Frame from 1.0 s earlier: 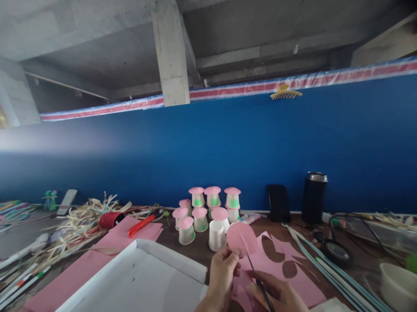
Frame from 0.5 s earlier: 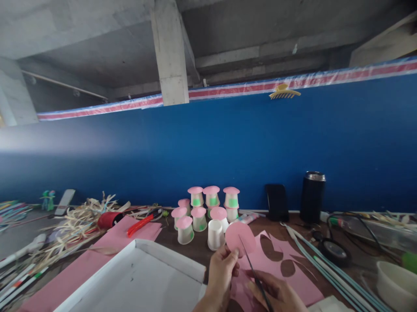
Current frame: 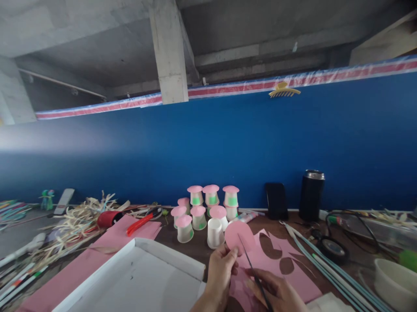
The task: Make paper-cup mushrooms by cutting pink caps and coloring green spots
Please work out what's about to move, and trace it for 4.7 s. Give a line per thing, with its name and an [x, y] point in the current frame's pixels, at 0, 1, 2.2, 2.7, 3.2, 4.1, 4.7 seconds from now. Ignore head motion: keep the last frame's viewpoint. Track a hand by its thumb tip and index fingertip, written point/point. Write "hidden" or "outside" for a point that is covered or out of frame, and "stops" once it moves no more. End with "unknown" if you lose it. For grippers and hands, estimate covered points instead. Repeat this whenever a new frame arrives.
pink paper circle: [239, 237] [239, 239] [235, 244] [245, 251] [259, 261] stops
black-handled scissors: [256, 278] hidden [253, 283] [273, 274] [269, 289] [260, 282] [264, 282]
left hand: [237, 246]/[239, 254] [236, 247]/[239, 255] [230, 242]/[232, 250] unknown

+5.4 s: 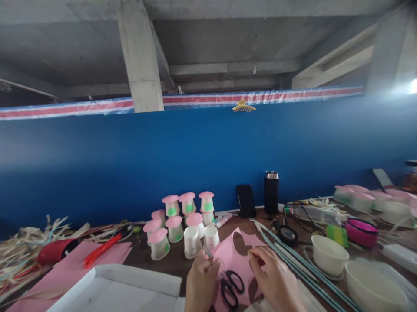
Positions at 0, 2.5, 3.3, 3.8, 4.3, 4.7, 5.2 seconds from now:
pink paper circle: [223, 258] [227, 263] [222, 263] [224, 272] [231, 274] [233, 282] [236, 288]
pink and white glue stick: [223, 220] [249, 234] [244, 294] [256, 267] [249, 275] [249, 277] [246, 271]
left hand: [219, 259]/[219, 270] [221, 262]/[217, 277] [217, 263]/[216, 267] [219, 274]/[218, 276] [227, 273]/[220, 279] [224, 296]/[220, 285] [229, 284]/[232, 284]
right hand: [252, 256]/[249, 256] [251, 229]/[248, 232] [241, 285]/[239, 291] [248, 261]/[254, 273] [245, 267]/[248, 274] [245, 269]/[247, 275] [243, 264]/[246, 272]

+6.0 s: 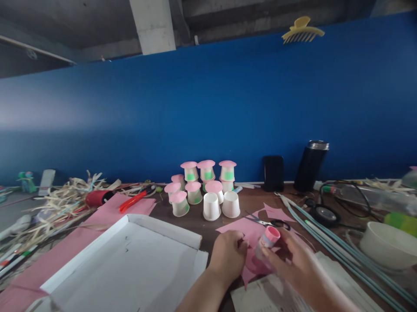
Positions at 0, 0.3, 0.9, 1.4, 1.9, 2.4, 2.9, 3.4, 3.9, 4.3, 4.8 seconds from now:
pink paper circle: [253, 252] [254, 252] [252, 255] [256, 250] [256, 245] [256, 248] [254, 254] [251, 263] [253, 262] [257, 255] [254, 253]
pink and white glue stick: [267, 243] [265, 247] [263, 253] [276, 239] [278, 237] [279, 236] [271, 245] [259, 256] [271, 246] [280, 238] [263, 246]
left hand: [244, 242]/[242, 253] [245, 242]/[244, 254] [247, 242]/[241, 255] [246, 246]/[243, 257] [242, 240]/[238, 249] [244, 243]/[240, 254] [246, 247]/[245, 257] [249, 253]/[250, 264] [247, 255]/[251, 262] [248, 251]/[248, 260] [247, 248]/[247, 259]
right hand: [263, 246]/[262, 240] [263, 253]/[260, 247] [260, 257]/[261, 260] [270, 243]/[271, 243] unknown

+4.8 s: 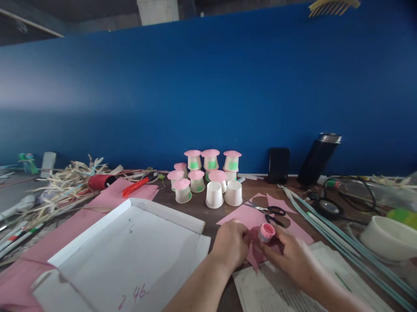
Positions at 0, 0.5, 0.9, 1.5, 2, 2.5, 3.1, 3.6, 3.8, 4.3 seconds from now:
pink and white glue stick: [266, 234] [268, 235] [270, 232] [270, 233] [269, 238] [271, 237] [272, 239] [270, 236] [279, 235] [275, 236]
right hand: [261, 241]/[260, 238] [264, 240]/[264, 238] [265, 238]/[266, 234] [265, 238]/[265, 231] [265, 244]/[265, 243] [269, 244]/[270, 244] [268, 244]/[268, 243] [268, 242]/[267, 240] [273, 238]/[273, 240] [271, 239]/[270, 233]

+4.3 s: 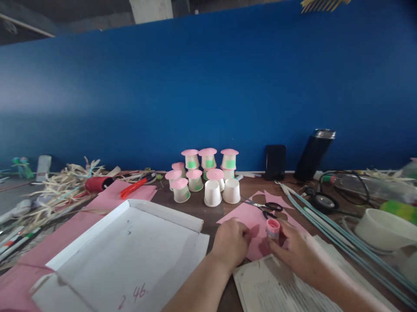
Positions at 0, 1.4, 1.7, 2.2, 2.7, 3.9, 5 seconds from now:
pink and white glue stick: [272, 231] [268, 233] [270, 233] [270, 233] [268, 230] hidden [275, 222]
left hand: [251, 235]/[251, 242] [251, 238]/[249, 239] [254, 243]/[250, 238] [253, 243]/[250, 240] [253, 241]/[250, 239] [253, 242]/[249, 239] [258, 236]/[253, 231]
right hand: [268, 234]/[267, 229] [264, 238]/[265, 239] [266, 238]/[269, 241] [265, 238]/[266, 237] [263, 236]/[262, 235] unknown

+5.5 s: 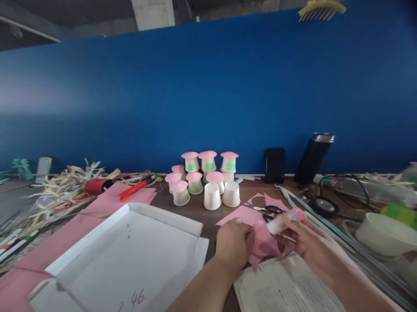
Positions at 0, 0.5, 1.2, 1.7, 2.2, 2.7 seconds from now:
pink and white glue stick: [285, 221] [287, 223] [267, 230] [263, 229] [261, 227] [274, 226]
right hand: [285, 216]/[279, 216] [286, 219]/[279, 221] [261, 233]/[261, 230] [257, 232]/[259, 229] [255, 229]/[258, 225] [265, 229]/[267, 226]

